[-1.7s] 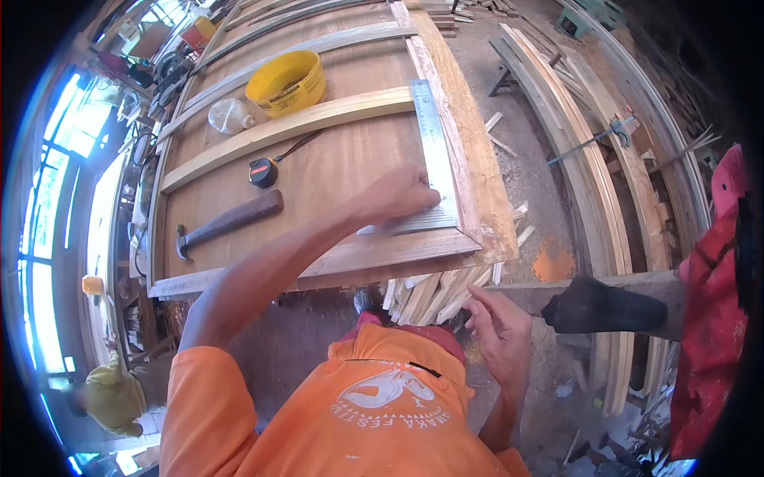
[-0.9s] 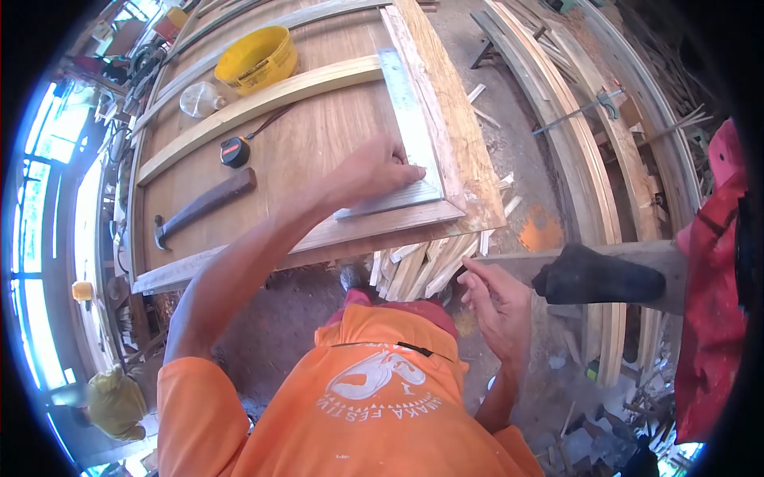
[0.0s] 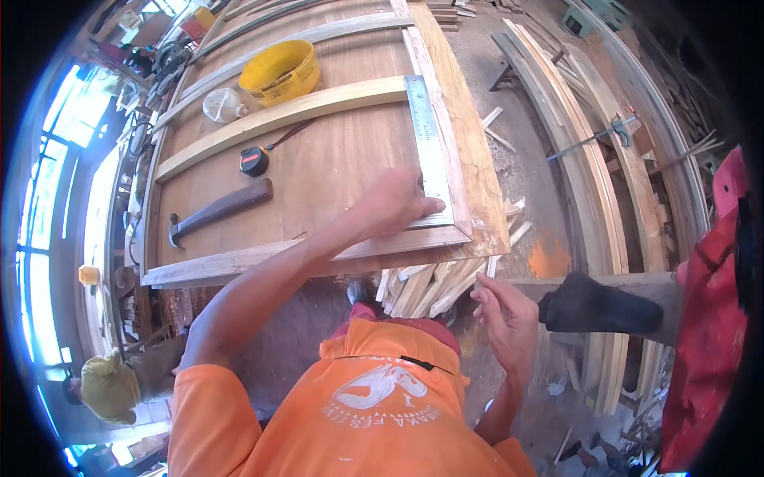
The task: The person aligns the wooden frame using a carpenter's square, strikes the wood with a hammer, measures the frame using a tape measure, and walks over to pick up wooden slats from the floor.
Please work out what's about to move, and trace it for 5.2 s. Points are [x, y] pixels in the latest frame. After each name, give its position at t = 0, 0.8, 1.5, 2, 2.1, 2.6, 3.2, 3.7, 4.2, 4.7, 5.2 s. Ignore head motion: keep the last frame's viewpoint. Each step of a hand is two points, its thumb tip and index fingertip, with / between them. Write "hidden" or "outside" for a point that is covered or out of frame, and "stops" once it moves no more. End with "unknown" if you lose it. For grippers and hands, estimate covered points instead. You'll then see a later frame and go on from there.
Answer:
steel L-shaped carpenter's square: [432, 165] [436, 167] [435, 159] [436, 159] [437, 161] [433, 166] [433, 168] [423, 160] [366, 149] [341, 155] [341, 155]
claw hammer with wooden handle: [216, 211] [216, 211] [216, 211] [216, 211] [216, 211] [216, 211] [216, 211] [216, 211] [210, 211] [199, 201] [467, 176]
left hand: [439, 202]/[419, 196] [442, 207]/[410, 200] [445, 210]/[412, 199] [442, 209]/[420, 197] [442, 212]/[420, 199] [360, 219]/[358, 214] [360, 214]/[356, 212] [355, 216]/[352, 213] [297, 213]/[300, 198] [274, 221]/[264, 190] [323, 264]/[298, 239]
right hand: [483, 290]/[481, 273] [479, 282]/[475, 267] [497, 213]/[498, 205] [413, 145]/[446, 131] [412, 142]/[445, 130] [413, 144]/[446, 133] [413, 141]/[443, 138] [316, 119]/[331, 100] [215, 218]/[213, 204] [232, 261]/[252, 228] [452, 202]/[473, 200]

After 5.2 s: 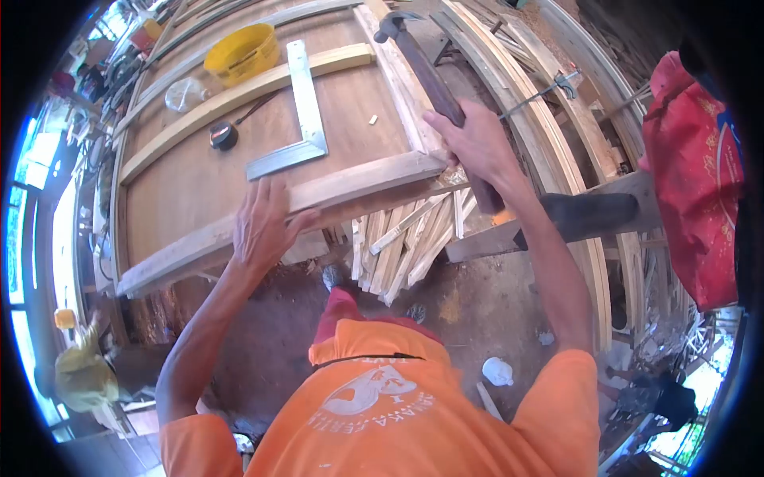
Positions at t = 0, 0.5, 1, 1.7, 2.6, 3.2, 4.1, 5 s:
steel L-shaped carpenter's square: [310, 116] [310, 116] [310, 116] [310, 116] [310, 116] [319, 84] [394, 100] [398, 109]
claw hammer with wooden handle: [438, 95] [479, 179] [472, 182] [479, 121] [159, 205] [167, 206] stops
left hand: [310, 209]/[282, 188] [352, 192]/[313, 182] [354, 194]/[313, 183] [357, 193]/[312, 184] [338, 188]/[311, 184] [355, 194]/[315, 175] [355, 192]/[312, 178] [355, 190]/[313, 181]
right hand: [429, 119]/[445, 122] [492, 208]/[502, 201] [484, 206]/[497, 198] [493, 148]/[502, 149] [146, 203]/[146, 185] [307, 93]/[324, 74] [384, 109]/[394, 104] [391, 114]/[389, 108]

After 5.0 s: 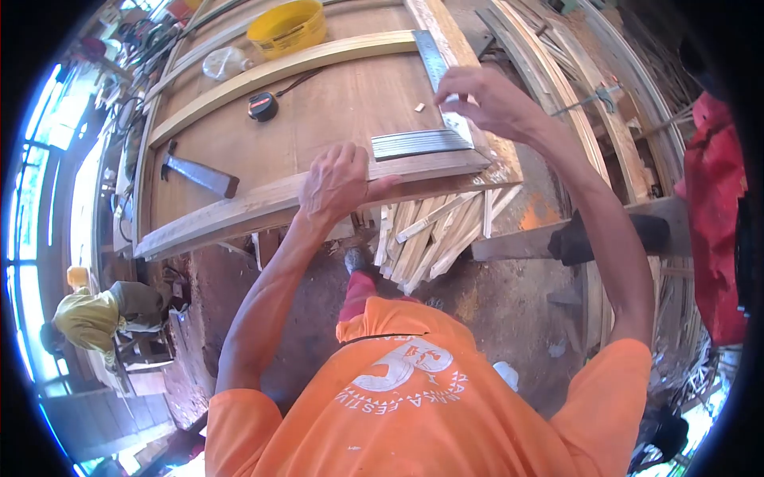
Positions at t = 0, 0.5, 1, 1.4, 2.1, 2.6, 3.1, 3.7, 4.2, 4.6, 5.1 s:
claw hammer with wooden handle: [197, 173] [197, 173] [197, 173] [197, 173] [187, 170] [240, 89] [409, 161] [394, 150] [413, 146] [405, 154] [404, 158]
left hand: [397, 176]/[353, 162] [398, 178]/[354, 161] [398, 178]/[375, 133] [397, 177]/[377, 132] [389, 187]/[364, 135] [387, 181]/[374, 136] [393, 180]/[363, 137] [395, 177]/[357, 143] [401, 177]/[369, 132] stops
right hand: [442, 104]/[440, 98] [434, 150]/[427, 132] [439, 149]/[437, 135] [441, 80]/[441, 86] [178, 182]/[183, 170] [292, 140]/[311, 130] [467, 209]/[496, 144] [443, 199]/[473, 140] [456, 210]/[477, 152] [449, 213]/[468, 148] [453, 207]/[471, 139]

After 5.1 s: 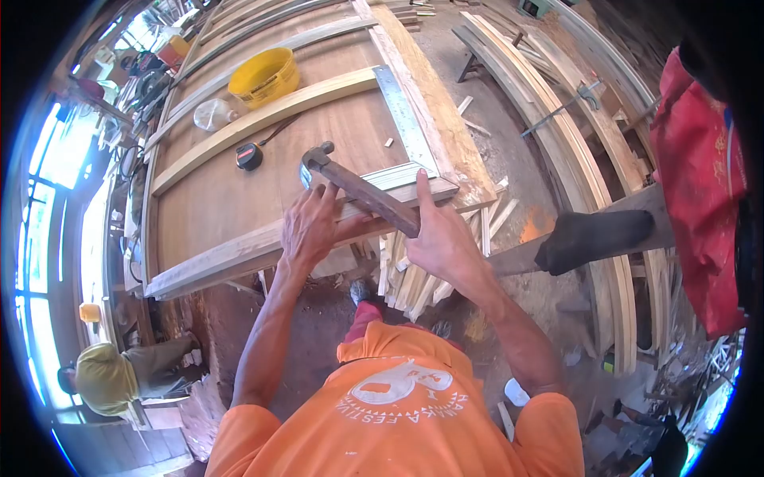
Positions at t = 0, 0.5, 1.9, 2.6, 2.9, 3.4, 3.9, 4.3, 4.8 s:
claw hammer with wooden handle: [370, 196] [372, 198] [378, 191] [390, 183] [408, 159] [146, 161] [456, 89] [461, 117] [462, 114]
left hand: [366, 214]/[336, 179] [359, 214]/[327, 186] [354, 188]/[373, 170] [361, 183]/[374, 173] [351, 185]/[374, 166] [353, 189]/[374, 171] [353, 182]/[373, 164] [360, 180]/[379, 164] [360, 180]/[379, 164]
right hand: [419, 236]/[431, 168] [420, 241]/[425, 172] [419, 242]/[432, 168] [417, 238]/[432, 171] [418, 220]/[426, 177] [172, 158]/[183, 138] [462, 78]/[464, 70] [461, 99]/[459, 92] [469, 96]/[466, 87]

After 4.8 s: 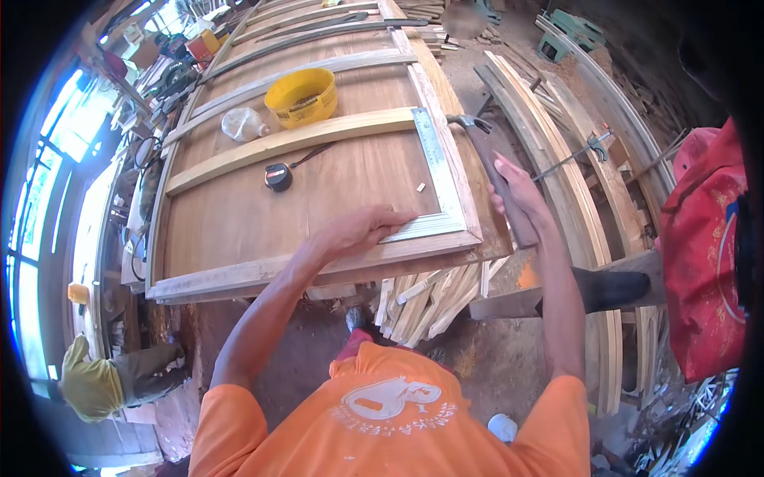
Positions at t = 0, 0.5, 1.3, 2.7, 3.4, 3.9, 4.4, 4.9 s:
steel L-shaped carpenter's square: [442, 179] [442, 179] [442, 181] [444, 183] [441, 182] [443, 183] [444, 185] [450, 163]
claw hammer with wooden handle: [497, 173] [499, 178] [511, 176] [443, 312] [438, 310] [435, 324] [421, 336] [298, 346]
left hand: [398, 226]/[417, 212] [397, 228]/[415, 215] [443, 166]/[439, 146] [445, 174]/[446, 174] [449, 180]/[444, 177] [447, 180]/[441, 177] [450, 179]/[445, 179] [440, 178]/[439, 176]
right hand: [505, 157]/[500, 145] [503, 165]/[493, 154] [517, 167]/[510, 152] [459, 320]/[467, 311] [449, 304]/[453, 299] [450, 321]/[453, 311] [439, 329]/[440, 320] [340, 373]/[323, 344]

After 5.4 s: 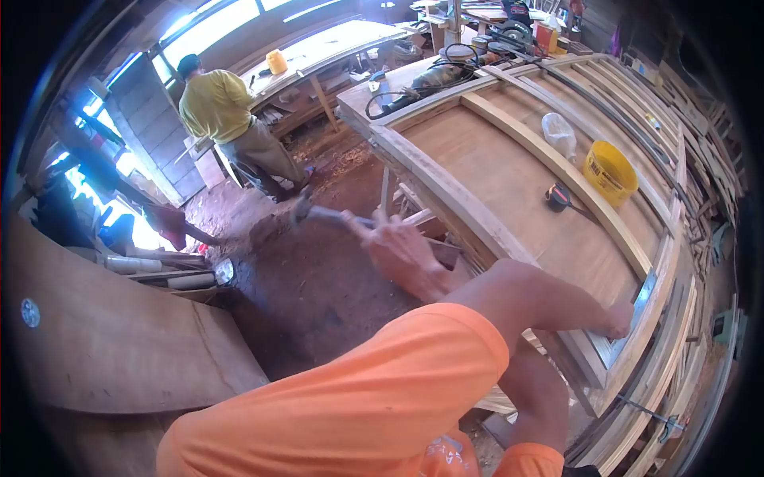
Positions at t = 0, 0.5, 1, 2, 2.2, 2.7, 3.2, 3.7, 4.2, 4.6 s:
steel L-shaped carpenter's square: [632, 316] [627, 332] [625, 329] [631, 327] stops
claw hammer with wooden handle: [356, 223] [365, 233] [412, 272] [518, 361] [519, 367] [521, 367] [519, 379] [515, 370] [508, 377] [538, 385]
left hand: [630, 323]/[621, 329] [618, 324]/[614, 324] [630, 338]/[627, 337] [616, 351]/[615, 345] [613, 353]/[607, 347] [612, 353]/[606, 349] [616, 351]/[610, 346] [610, 352]/[602, 338] stops
right hand: [380, 230]/[366, 201] [410, 240]/[404, 217] [410, 312]/[406, 290] [511, 397]/[531, 363] [510, 404]/[532, 372] [512, 406]/[535, 374] [510, 415]/[531, 387] [509, 409]/[530, 378] [498, 416]/[521, 383] [534, 411]/[560, 384]

